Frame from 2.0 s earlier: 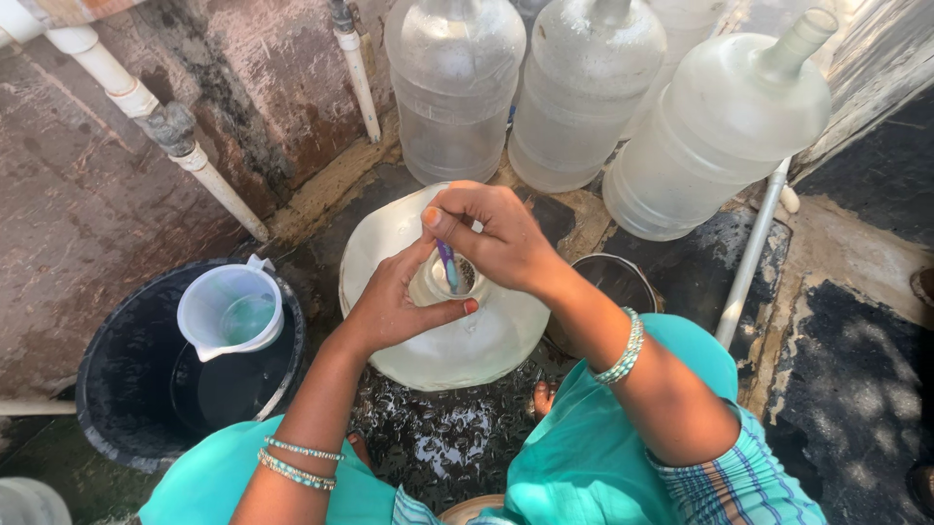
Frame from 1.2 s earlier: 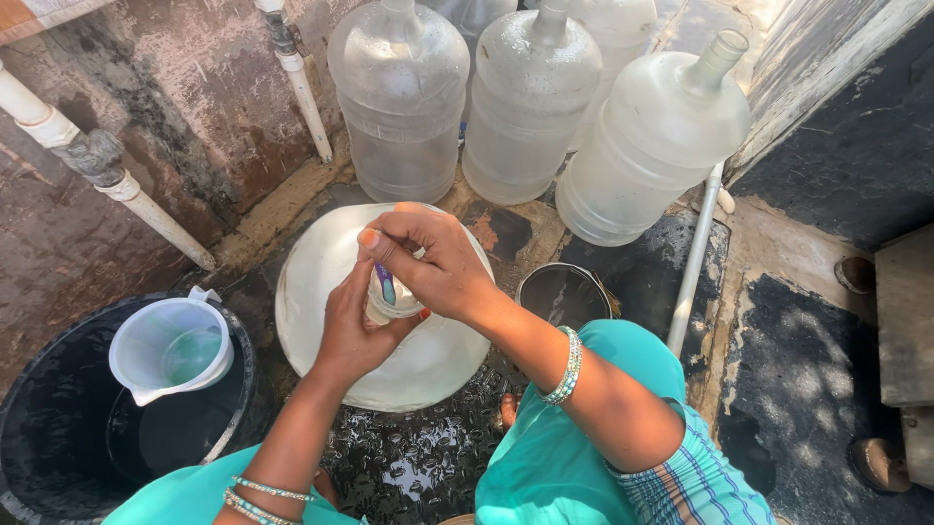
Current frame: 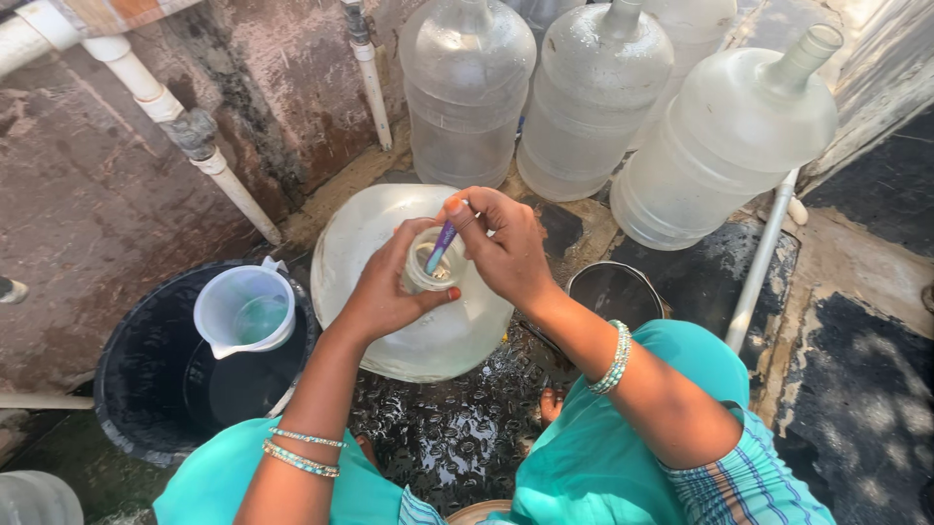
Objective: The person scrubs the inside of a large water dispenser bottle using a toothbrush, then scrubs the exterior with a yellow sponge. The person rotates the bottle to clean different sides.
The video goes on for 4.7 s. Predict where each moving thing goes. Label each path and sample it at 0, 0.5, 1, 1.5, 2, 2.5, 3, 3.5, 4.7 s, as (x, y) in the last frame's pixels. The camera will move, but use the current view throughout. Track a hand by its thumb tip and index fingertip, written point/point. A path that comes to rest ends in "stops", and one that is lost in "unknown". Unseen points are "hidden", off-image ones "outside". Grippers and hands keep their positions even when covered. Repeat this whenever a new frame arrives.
purple and teal toothbrush: (438, 251) (458, 262) (459, 257) (460, 252) (454, 228) (458, 252) (474, 234) (478, 229) (457, 251)
left hand: (461, 298)/(441, 226) (470, 307)/(457, 225) (471, 295)/(458, 226) (482, 303)/(470, 231) (474, 266)/(441, 205) (476, 293)/(459, 217) (457, 285)/(445, 222) (433, 289)/(447, 228) (432, 280)/(455, 220)
right hand: (451, 204)/(446, 216) (443, 223)/(450, 229) (445, 255)/(444, 248) (457, 198)/(463, 220) (480, 172)/(465, 197) (451, 220)/(453, 223) (492, 191)/(497, 217) (498, 176)/(497, 202) (474, 222)/(484, 235)

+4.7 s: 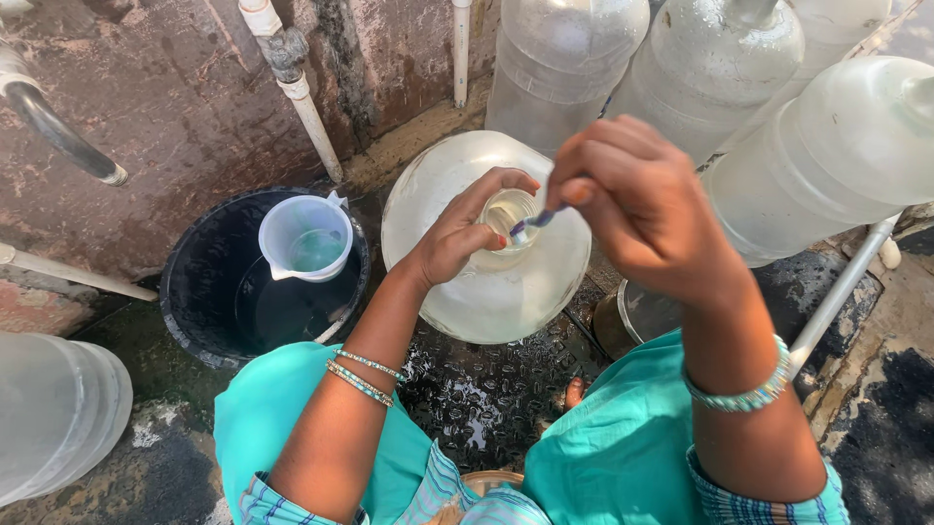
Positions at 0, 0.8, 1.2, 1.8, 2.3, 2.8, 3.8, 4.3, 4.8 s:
purple and teal toothbrush: (540, 219) (543, 251) (544, 267) (555, 259) (566, 267) (553, 243) (536, 213) (538, 198) (538, 241)
large translucent water dispenser bottle: (487, 238) (503, 257) (506, 257) (507, 253) (506, 253) (506, 258) (506, 239) (511, 228) (505, 255)
left hand: (494, 245)/(528, 188) (523, 272)/(538, 255) (517, 272)/(558, 231) (507, 268)/(549, 238) (509, 266)/(552, 240) (514, 274)/(540, 248) (508, 237)/(554, 206) (567, 249)/(533, 175) (510, 296)/(544, 216)
right hand: (566, 191)/(570, 207) (522, 254)/(520, 244) (569, 257)/(566, 257) (570, 305)/(586, 288) (589, 295)/(606, 285) (537, 240)/(529, 230) (561, 166)/(547, 185) (573, 149)/(554, 158) (543, 200)/(535, 214)

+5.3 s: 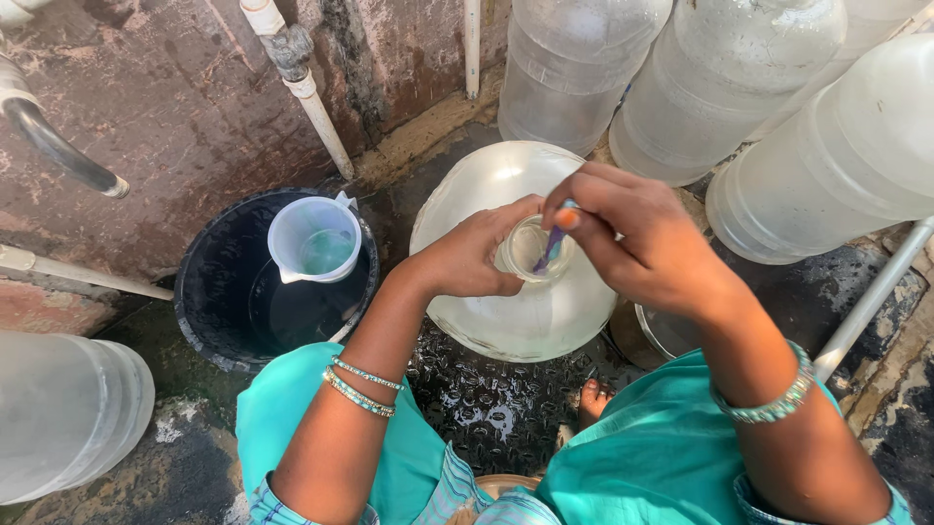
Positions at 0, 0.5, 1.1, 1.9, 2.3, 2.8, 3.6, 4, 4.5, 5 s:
purple and teal toothbrush: (553, 244) (546, 242) (566, 227) (555, 234) (560, 238) (570, 215) (550, 214) (555, 213) stops
left hand: (518, 289)/(554, 211) (518, 281)/(551, 198) (526, 275)/(563, 200) (520, 268)/(554, 194) (516, 266)/(548, 202) (570, 253)/(561, 187) (522, 203)/(539, 146) (541, 231)/(546, 156) (540, 243)/(552, 168) (547, 252)/(554, 174)
right hand: (560, 217)/(558, 218) (547, 214)/(543, 211) (591, 199)/(582, 198) (573, 207)/(571, 207) (575, 251)/(573, 239) (603, 190)/(596, 194) (566, 172)/(557, 184) (568, 172)/(556, 182) (571, 164)/(560, 175) (569, 168)/(561, 176)

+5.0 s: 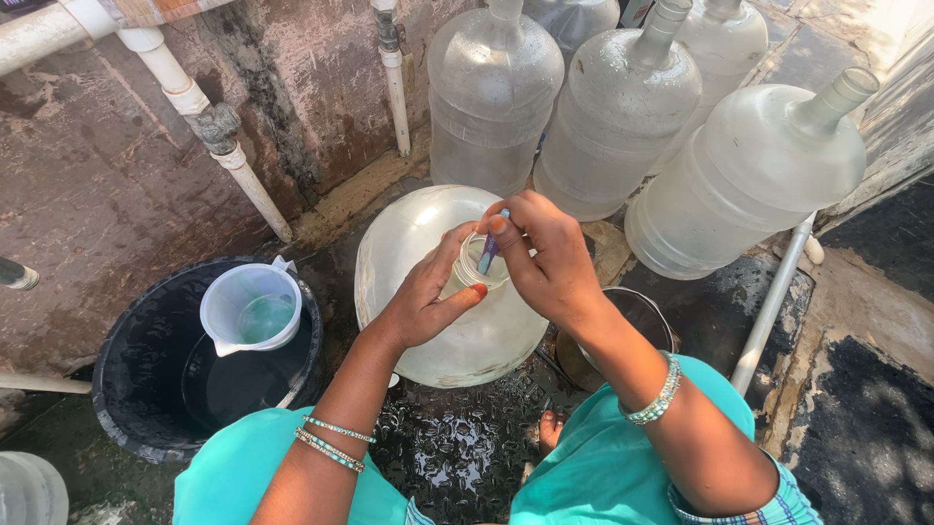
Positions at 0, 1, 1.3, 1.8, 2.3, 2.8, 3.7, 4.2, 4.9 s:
purple and teal toothbrush: (487, 255) (479, 256) (477, 257) (548, 229) (556, 242) (546, 246) (491, 272) stops
left hand: (485, 293)/(482, 221) (429, 272)/(416, 196) (449, 300)/(458, 218) (479, 321)/(479, 227) (474, 329)/(475, 233) (486, 316)/(475, 237) (479, 319)/(477, 243) (483, 327)/(478, 237) (487, 318)/(486, 238)
right hand: (491, 216)/(485, 223) (469, 250)/(468, 246) (483, 234)/(481, 235) (607, 183)/(585, 194) (617, 200)/(588, 208) (597, 197)/(566, 213) (496, 229)/(490, 241) (486, 265)/(482, 259) (505, 215)/(495, 234)

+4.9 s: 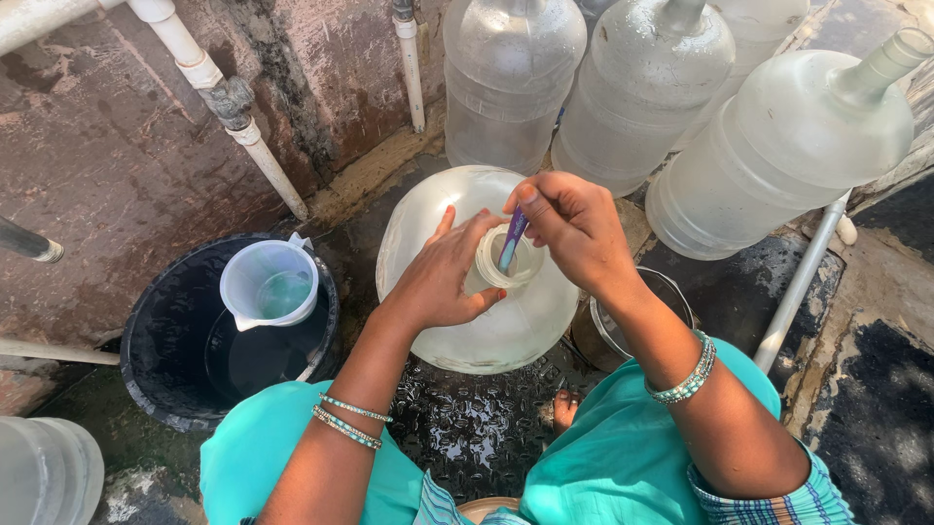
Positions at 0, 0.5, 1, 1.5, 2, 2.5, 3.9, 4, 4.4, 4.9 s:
purple and teal toothbrush: (511, 245) (491, 226) (493, 231) (561, 213) (504, 235) (488, 239) (507, 227) (503, 231) (519, 220) (513, 222)
large translucent water dispenser bottle: (480, 270) (462, 260) (474, 258) (480, 261) (474, 265) (471, 270) (486, 265) (483, 266) stops
left hand: (503, 296)/(503, 215) (498, 273)/(482, 197) (498, 297)/(480, 188) (496, 298)/(486, 198) (492, 283)/(480, 205) (492, 291)/(484, 206) (509, 275)/(494, 212) (504, 279)/(493, 215) (485, 293)/(492, 209) (484, 300)/(487, 209)
right hand: (523, 190)/(512, 211) (522, 186)/(500, 199) (506, 194)/(498, 201) (620, 165)/(591, 184) (508, 185)/(505, 195) (476, 188)/(482, 205) (509, 192)/(510, 202) (508, 190)/(507, 200) (532, 181)/(526, 185) (523, 182)/(523, 187)

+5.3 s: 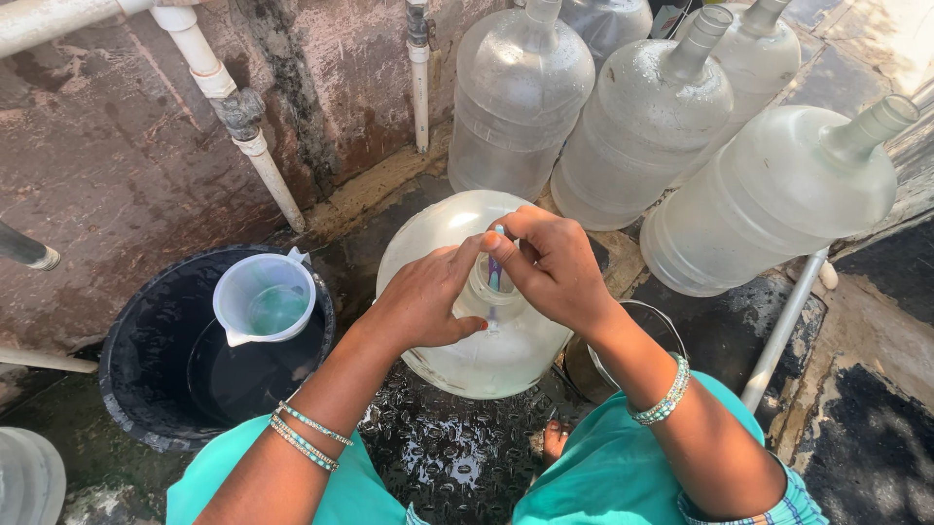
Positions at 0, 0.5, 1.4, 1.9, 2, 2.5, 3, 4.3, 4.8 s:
purple and teal toothbrush: (495, 276) (518, 260) (513, 257) (512, 262) (508, 265) (499, 271) (573, 261) (484, 280) (492, 277)
left hand: (481, 331)/(488, 238) (470, 337)/(489, 238) (491, 311)/(495, 237) (482, 322)/(508, 221) (455, 309)/(505, 219) (472, 346)/(493, 220) (461, 349)/(493, 227) (514, 304)/(489, 233) (483, 334)/(502, 251)
right hand: (491, 239)/(500, 249) (542, 229)/(537, 236) (531, 213)/(521, 218) (523, 218)/(518, 222) (514, 224)/(509, 227) (507, 237)/(502, 236) (620, 214)/(596, 225) (480, 250)/(481, 253) (509, 234)/(499, 238)

